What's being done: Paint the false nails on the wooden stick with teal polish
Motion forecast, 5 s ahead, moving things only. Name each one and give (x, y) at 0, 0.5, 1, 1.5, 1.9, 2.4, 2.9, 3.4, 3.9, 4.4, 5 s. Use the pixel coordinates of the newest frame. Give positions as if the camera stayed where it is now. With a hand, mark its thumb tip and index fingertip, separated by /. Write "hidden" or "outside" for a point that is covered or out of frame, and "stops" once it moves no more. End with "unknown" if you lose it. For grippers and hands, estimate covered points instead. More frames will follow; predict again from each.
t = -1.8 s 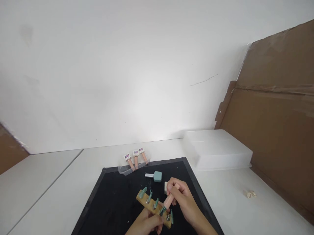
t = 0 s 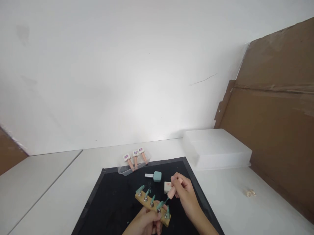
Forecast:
wooden stick with teal false nails: (153, 208) (153, 207) (153, 209) (153, 208) (153, 209) (153, 209) (153, 209) (152, 207) (147, 202) (148, 205) (153, 209)
pink-handled nail polish brush: (174, 189) (175, 197) (176, 190) (175, 193) (176, 190) (175, 190) (175, 193) (176, 185) (175, 183) (176, 188) (174, 192)
left hand: (162, 212)/(166, 208) (162, 212)/(166, 208) (162, 214)/(166, 209) (163, 213)/(166, 208) (163, 214)/(166, 209) (162, 214)/(166, 209) (162, 214)/(165, 208) (161, 211)/(164, 208) (156, 205)/(160, 200) (157, 209)/(162, 205) (163, 217)/(166, 212)
right hand: (171, 175)/(174, 189) (170, 180)/(174, 194) (172, 176)/(175, 188) (169, 179)/(174, 192) (172, 175)/(176, 188) (171, 177)/(174, 188) (171, 178)/(174, 191) (174, 171)/(175, 183) (173, 179)/(174, 183) (173, 178)/(175, 186) (167, 181)/(177, 192)

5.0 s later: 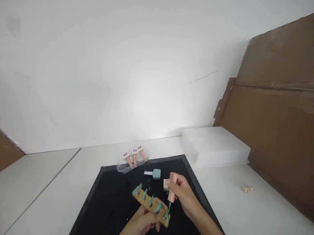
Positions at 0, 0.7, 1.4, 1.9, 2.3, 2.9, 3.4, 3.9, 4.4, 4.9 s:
right hand: (165, 178)/(176, 190) (167, 175)/(176, 187) (168, 180)/(170, 185) (169, 180)/(170, 184) (171, 180)/(172, 185) (169, 180)/(171, 185) (171, 179)/(172, 184) (168, 183)/(170, 187) (170, 182)/(172, 186) (171, 179)/(173, 184)

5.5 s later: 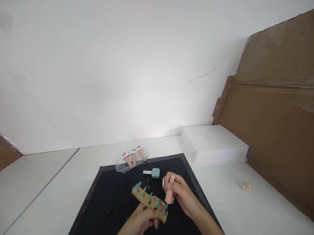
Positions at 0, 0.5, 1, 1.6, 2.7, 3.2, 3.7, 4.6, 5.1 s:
wooden stick with teal false nails: (150, 204) (150, 205) (149, 204) (147, 203) (148, 204) (155, 210) stops
pink-handled nail polish brush: (170, 191) (170, 187) (173, 182) (172, 183) (171, 182) (169, 184) (166, 189) (167, 187) (169, 185)
left hand: (160, 211)/(162, 204) (159, 212)/(163, 206) (158, 210)/(162, 205) (156, 206)/(160, 202) (154, 209)/(161, 206) (162, 226)/(166, 216) (165, 229)/(168, 219) stops
right hand: (166, 185)/(169, 188) (168, 183)/(169, 185) (171, 175)/(172, 179) (169, 175)/(172, 181) (170, 175)/(171, 180) (167, 175)/(169, 182) (163, 180)/(166, 187) (164, 178)/(167, 185) (165, 178)/(168, 183)

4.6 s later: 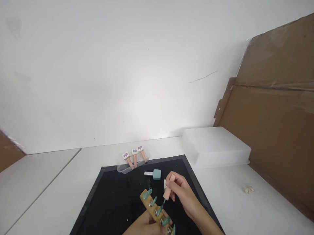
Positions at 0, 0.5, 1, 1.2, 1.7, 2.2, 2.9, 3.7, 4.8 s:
left hand: (165, 232)/(169, 222) (165, 232)/(169, 223) (164, 232)/(169, 222) (165, 231)/(168, 222) (166, 231)/(168, 221) (165, 229)/(168, 221) (165, 231)/(169, 221) (164, 231)/(169, 221) (165, 222)/(164, 215)

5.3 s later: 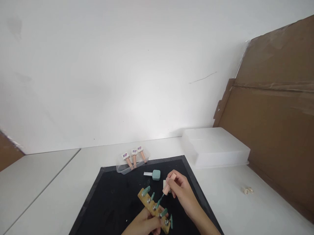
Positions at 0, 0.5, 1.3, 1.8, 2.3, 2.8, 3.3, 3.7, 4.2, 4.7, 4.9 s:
wooden stick with teal false nails: (154, 210) (154, 210) (153, 210) (154, 210) (155, 211) (154, 211) (154, 210) (154, 210) (153, 209) (150, 204) (144, 197)
pink-handled nail polish brush: (169, 185) (170, 185) (170, 185) (167, 190) (167, 189) (169, 186) (170, 185) (170, 184) (170, 185) (173, 178) (173, 174)
left hand: (163, 220)/(163, 214) (164, 220)/(163, 214) (163, 223)/(163, 215) (163, 222)/(164, 215) (164, 223)/(166, 216) (165, 224)/(166, 217) (164, 223)/(164, 216) (163, 221)/(164, 215) (164, 221)/(164, 215) (161, 211)/(161, 207) (154, 200)/(156, 196)
right hand: (166, 177)/(169, 184) (167, 176)/(170, 183) (167, 177)/(170, 183) (164, 181)/(167, 188) (165, 180)/(167, 187) (167, 178)/(168, 184) (168, 176)/(170, 183) (168, 176)/(171, 183) (168, 176)/(170, 183) (171, 171)/(172, 177) (171, 171)/(173, 174)

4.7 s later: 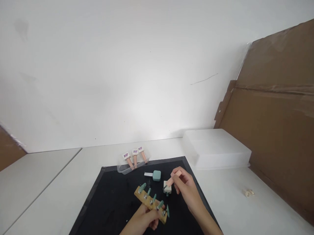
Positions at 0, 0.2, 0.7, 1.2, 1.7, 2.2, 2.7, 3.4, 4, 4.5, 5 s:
wooden stick with teal false nails: (151, 204) (144, 197) (135, 197) (133, 197) (134, 198) (135, 197) (134, 197) (132, 191) (135, 191) stops
pink-handled nail polish brush: (173, 179) (174, 175) (168, 185) (177, 218) (172, 217) (167, 210) (166, 214) stops
teal polish bottle with white cap: (155, 175) (155, 175) (155, 175) (155, 175) (155, 175) (155, 175) (155, 175) (154, 171) (163, 174) (157, 175) (150, 168)
left hand: (161, 211)/(162, 207) (155, 200)/(156, 196) (145, 195)/(148, 192) (143, 195)/(146, 194) (144, 196)/(146, 196) (144, 196)/(148, 195) (144, 196)/(147, 194) (141, 195)/(144, 189) (143, 194)/(145, 189) (143, 192)/(148, 187) (143, 192)/(147, 187)
right hand: (171, 172)/(173, 178) (172, 171)/(173, 175) (165, 179)/(173, 188) (177, 222)/(186, 224) (174, 218)/(180, 225) (168, 212)/(167, 219) (163, 193)/(162, 196) (148, 175)/(149, 174) (160, 171)/(161, 171) (147, 174)/(149, 173) (143, 168)/(142, 162)

